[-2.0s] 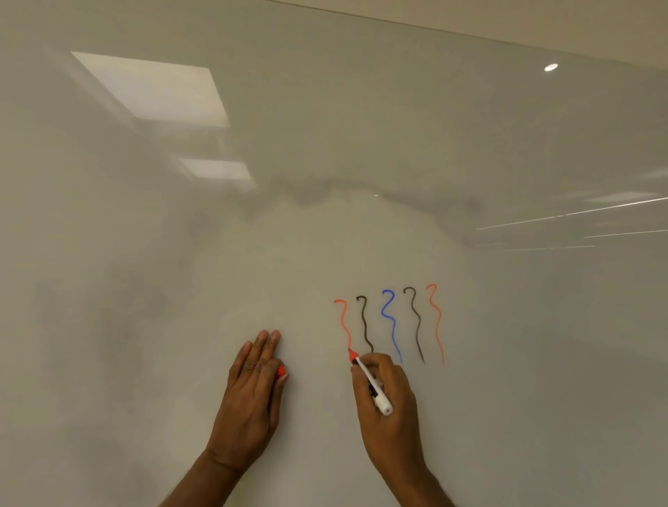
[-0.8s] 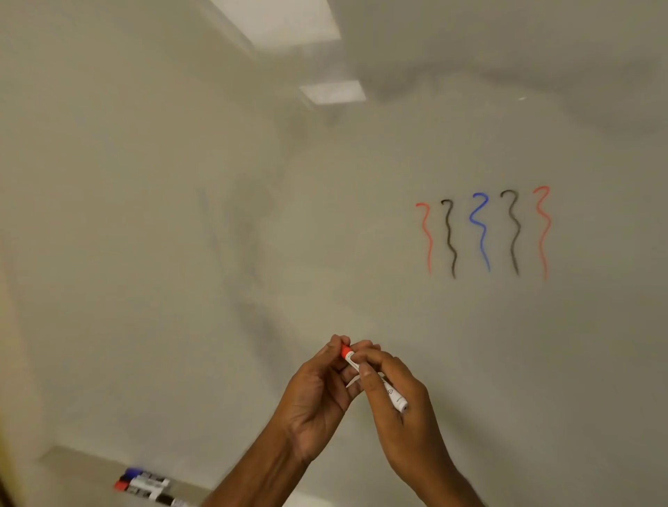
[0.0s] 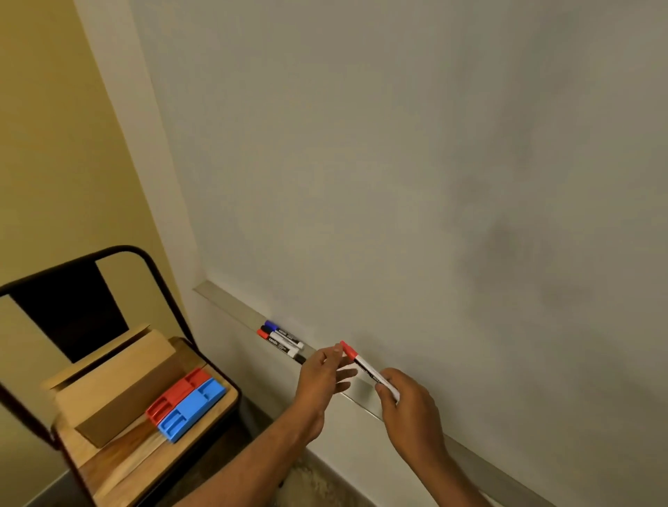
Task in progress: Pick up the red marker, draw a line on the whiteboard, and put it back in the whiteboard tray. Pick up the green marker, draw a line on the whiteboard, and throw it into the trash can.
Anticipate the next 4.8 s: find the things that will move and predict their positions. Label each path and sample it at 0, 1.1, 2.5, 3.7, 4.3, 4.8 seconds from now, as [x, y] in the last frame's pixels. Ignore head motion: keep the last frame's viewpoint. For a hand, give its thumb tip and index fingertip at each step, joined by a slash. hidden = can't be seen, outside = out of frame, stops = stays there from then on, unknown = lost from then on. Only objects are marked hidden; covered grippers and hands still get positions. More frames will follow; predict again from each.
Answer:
red marker: [371, 371] [318, 363] [330, 372] stops
left hand: [339, 346]/[348, 353] [291, 389]/[296, 388] [488, 486]/[474, 428] outside outside outside
right hand: [381, 383]/[377, 377] [328, 375]/[327, 365] [503, 484]/[505, 459] outside outside outside

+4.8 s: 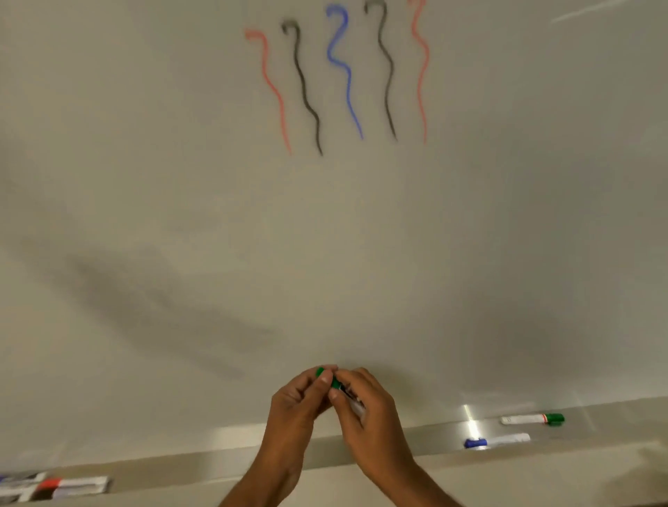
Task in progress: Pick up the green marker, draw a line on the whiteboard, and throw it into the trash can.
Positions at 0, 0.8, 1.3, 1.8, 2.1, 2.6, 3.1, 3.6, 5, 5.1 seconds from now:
green marker with black label: [347, 395] [225, 319] [212, 232] [209, 87] [199, 64] [235, 139] [226, 181] [301, 251] outside outside
left hand: [329, 379]/[341, 373] [240, 286]/[252, 290] [133, 176]/[150, 165] [141, 128]/[139, 85] [166, 138]/[177, 125] [172, 142]/[169, 116] [126, 123]/[160, 125] [232, 194]/[261, 181] outside outside
right hand: [335, 390]/[328, 371] [218, 301]/[232, 279] [245, 233]/[219, 194] [217, 51]/[192, 69] [195, 49]/[198, 56] [236, 130]/[235, 125] [220, 193]/[213, 168] [279, 250]/[244, 214] outside outside

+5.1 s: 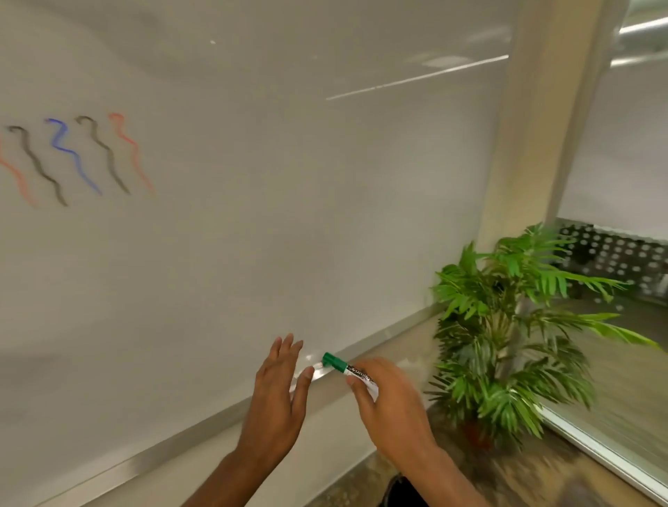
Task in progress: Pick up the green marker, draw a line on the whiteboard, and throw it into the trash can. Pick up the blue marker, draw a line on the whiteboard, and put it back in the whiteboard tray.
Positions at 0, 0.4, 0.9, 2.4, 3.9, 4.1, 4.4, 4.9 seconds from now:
green marker with black label: [352, 373] [433, 411] [452, 461] [424, 483] hidden hidden hidden hidden
blue marker: hidden [291, 390] [291, 390] [291, 390] [288, 395] [286, 394] [273, 380] [253, 352]
left hand: [309, 371]/[302, 338] [385, 399]/[367, 370] [408, 429]/[394, 410] [396, 442]/[384, 422] [267, 410]/[266, 398] [270, 402]/[268, 391] [259, 379]/[263, 373] [243, 343]/[256, 344]
right hand: [351, 375]/[348, 368] [432, 414]/[432, 409] [452, 464]/[455, 461] [424, 450]/[425, 445] [284, 397]/[280, 390] [281, 397]/[278, 391] [269, 381]/[266, 377] [246, 352]/[238, 341]

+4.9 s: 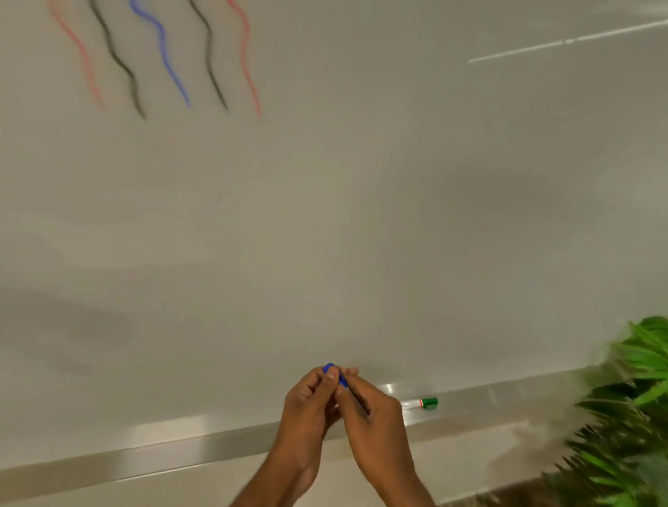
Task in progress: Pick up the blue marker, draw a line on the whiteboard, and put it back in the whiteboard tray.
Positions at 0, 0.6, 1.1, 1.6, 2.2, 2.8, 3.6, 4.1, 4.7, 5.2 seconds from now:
blue marker: [349, 389] [273, 374] outside outside outside [13, 118] outside outside outside outside
left hand: [338, 373]/[354, 377] [211, 320]/[244, 324] outside outside outside outside outside outside outside outside
right hand: [340, 389]/[330, 366] [241, 363]/[229, 344] outside outside outside outside outside outside outside outside

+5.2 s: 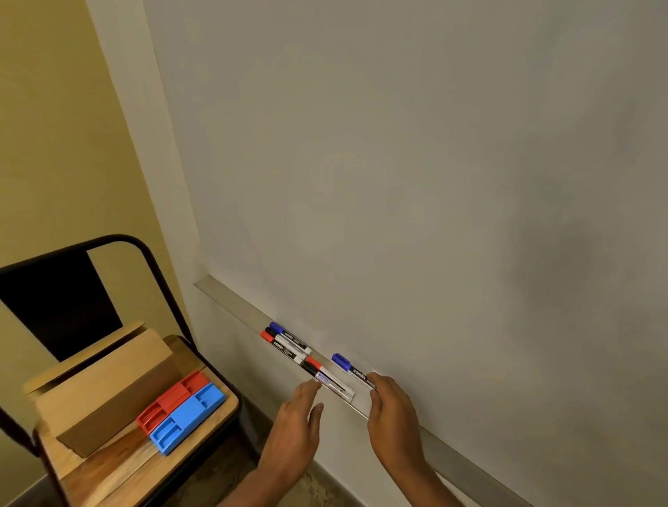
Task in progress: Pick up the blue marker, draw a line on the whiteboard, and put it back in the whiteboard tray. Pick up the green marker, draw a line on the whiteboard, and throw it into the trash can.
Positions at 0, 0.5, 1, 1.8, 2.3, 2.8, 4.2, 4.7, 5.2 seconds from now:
blue marker: [357, 372] [335, 365] [332, 365] [340, 371] [336, 373] [336, 373] hidden hidden hidden
left hand: [324, 401]/[321, 374] [329, 390]/[321, 359] [332, 394]/[326, 371] [345, 397]/[337, 381] [408, 444]/[394, 396] outside outside outside outside
right hand: [373, 393]/[366, 376] [340, 387]/[342, 370] [344, 409]/[339, 378] [373, 397]/[370, 398] [436, 449]/[436, 434] outside outside outside outside

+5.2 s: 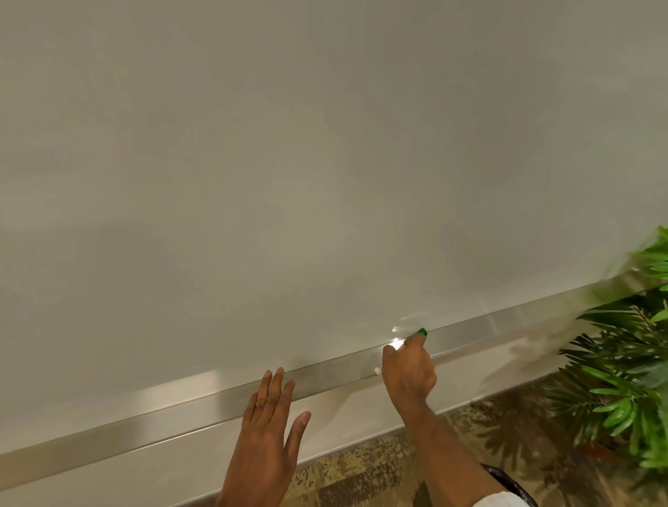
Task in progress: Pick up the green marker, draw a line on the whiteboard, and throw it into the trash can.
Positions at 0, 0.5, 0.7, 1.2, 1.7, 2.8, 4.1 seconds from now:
green marker with red band: [402, 352] [326, 357] [271, 366] outside hidden hidden hidden
left hand: [305, 413]/[294, 381] [311, 345]/[310, 328] [282, 321]/[295, 320] [11, 249]/[89, 264] outside unknown
right hand: [395, 349]/[411, 343] [316, 370]/[330, 347] [272, 383]/[282, 343] [21, 282]/outside outside unknown

